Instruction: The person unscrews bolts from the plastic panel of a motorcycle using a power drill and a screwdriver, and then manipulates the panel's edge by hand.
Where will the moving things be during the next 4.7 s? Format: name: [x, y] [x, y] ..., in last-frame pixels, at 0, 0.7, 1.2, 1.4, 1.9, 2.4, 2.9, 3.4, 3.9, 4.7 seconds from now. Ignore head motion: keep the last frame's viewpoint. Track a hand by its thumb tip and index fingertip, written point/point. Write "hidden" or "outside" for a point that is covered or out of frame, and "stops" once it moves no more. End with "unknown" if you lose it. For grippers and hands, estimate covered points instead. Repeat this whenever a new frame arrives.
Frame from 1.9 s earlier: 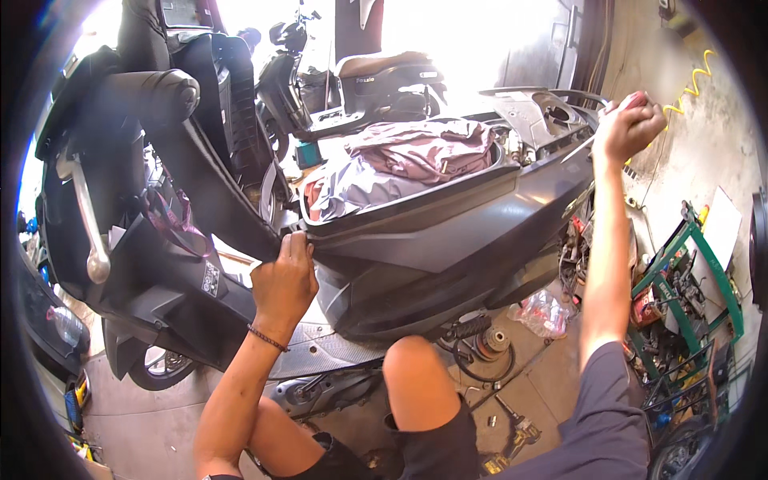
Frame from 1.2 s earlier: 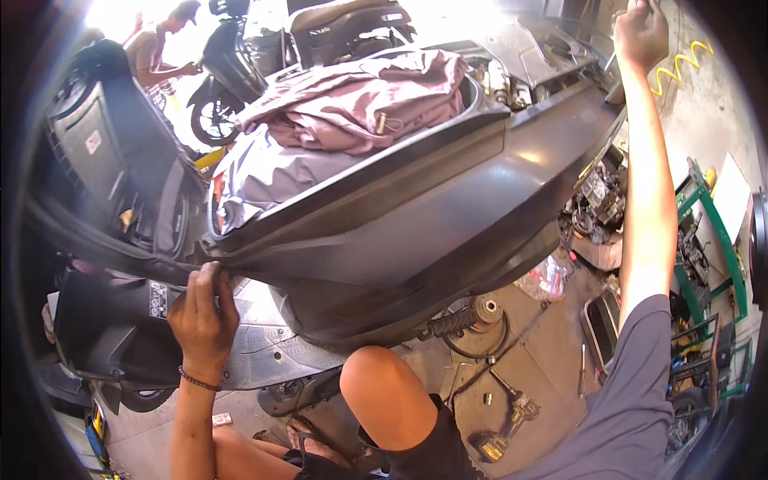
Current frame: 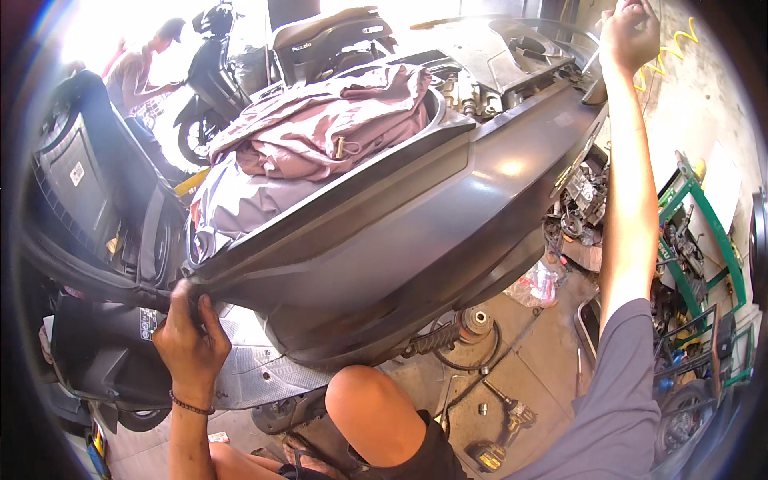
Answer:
red-handled screwdriver: [612, 24] outside outside outside outside [591, 7] [596, 20] [596, 15] [608, 25] [608, 29]
left hand: [197, 295]/[192, 285] [203, 291]/[198, 287] [204, 306]/[202, 288] [202, 298]/[195, 286] [194, 298]/[186, 285] [207, 301]/[205, 285] [207, 289]/[200, 289] [215, 292]/[209, 273] [214, 289]/[204, 276] [212, 280]/[203, 283]
right hand: [641, 3]/outside outside outside outside outside outside [605, 2]/outside [594, 2]/outside [580, 24]/[592, 26] [580, 34]/[597, 49]

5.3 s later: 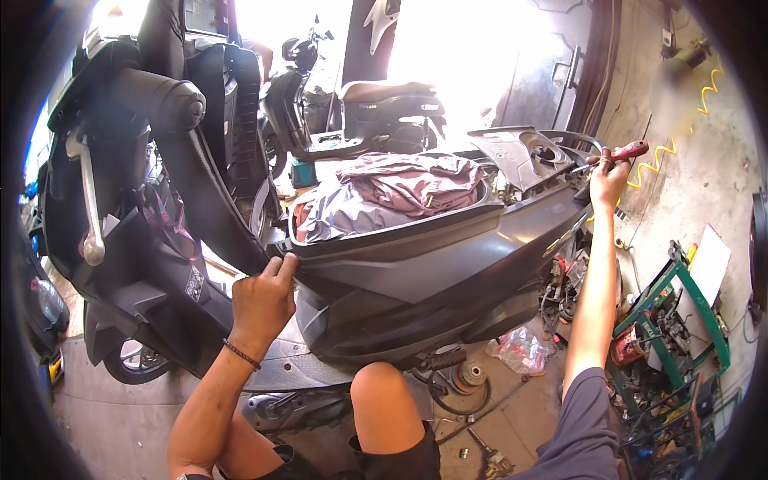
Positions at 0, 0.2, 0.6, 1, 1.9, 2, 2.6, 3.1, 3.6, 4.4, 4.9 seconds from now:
red-handled screwdriver: [620, 154] [617, 153] [617, 140] [614, 133] [596, 123] [601, 125] [604, 131] [622, 140] [617, 150] [564, 164] [571, 153]
left hand: [290, 276]/[288, 263] [293, 276]/[288, 265] [298, 276]/[289, 271] [301, 275]/[293, 270] [301, 276]/[294, 268] [301, 276]/[293, 272] [298, 276]/[290, 273] [300, 277]/[292, 273] [298, 276]/[291, 272] [306, 275]/[297, 270] [321, 285]/[310, 272]
right hand: [601, 149]/[611, 148] [603, 150]/[607, 147] [603, 147]/[602, 152] [598, 144]/[599, 150] [585, 149]/[589, 144] [590, 157]/[591, 144] [591, 138]/[598, 141] [607, 146]/[601, 147] [599, 149]/[601, 148] [583, 175]/[593, 163] [590, 162]/[595, 153]

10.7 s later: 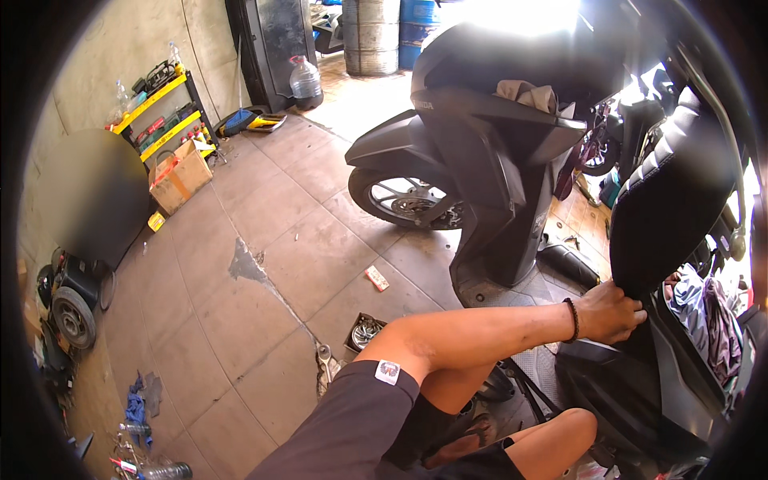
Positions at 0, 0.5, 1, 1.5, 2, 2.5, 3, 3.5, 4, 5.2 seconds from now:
left hand: [627, 330]/[632, 316] [627, 332]/[630, 317] [624, 330]/[626, 318] [624, 325]/[624, 316] [625, 325]/[626, 315] [622, 325]/[624, 315] [620, 325]/[623, 315] [615, 326]/[617, 316] [601, 318]/[600, 309] [569, 292]/[564, 283]

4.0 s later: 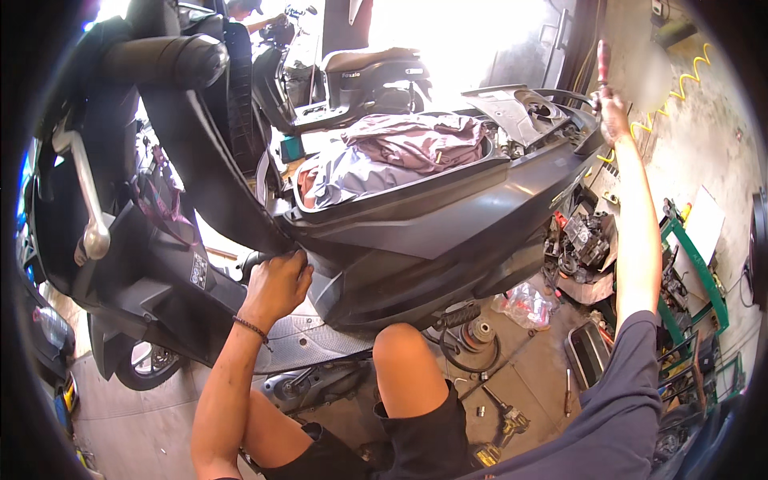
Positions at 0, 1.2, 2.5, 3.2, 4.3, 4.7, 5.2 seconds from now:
red-handled screwdriver: [602, 70] [589, 83] [591, 85] [580, 79] hidden hidden hidden
left hand: [306, 270]/[300, 266] [275, 281]/[266, 281] [273, 286]/[261, 286] [270, 289]/[258, 289] [318, 278]/[318, 265] [318, 280]/[317, 273] [320, 299]/[320, 295]
right hand: [600, 84]/[594, 88] [584, 100]/[581, 102] [584, 102]/[582, 106] [575, 112]/[586, 76] unknown

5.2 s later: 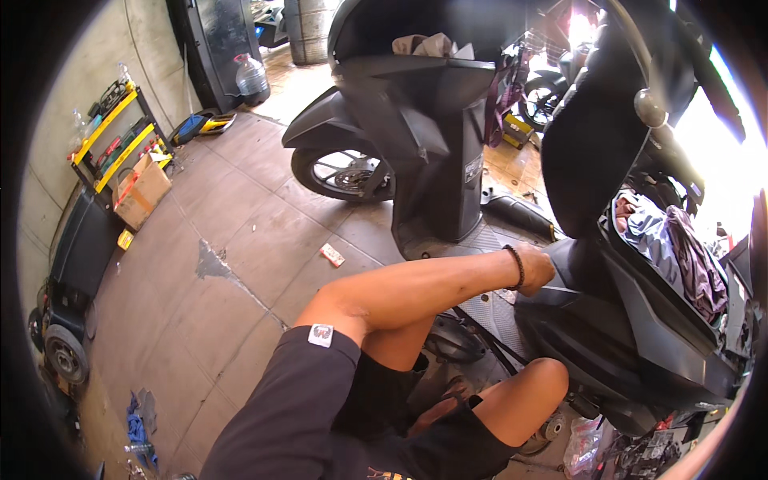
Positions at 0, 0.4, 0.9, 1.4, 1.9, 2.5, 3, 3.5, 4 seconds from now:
left hand: [528, 286]/[529, 283] [526, 286]/[523, 281] [511, 266]/[502, 259] stops

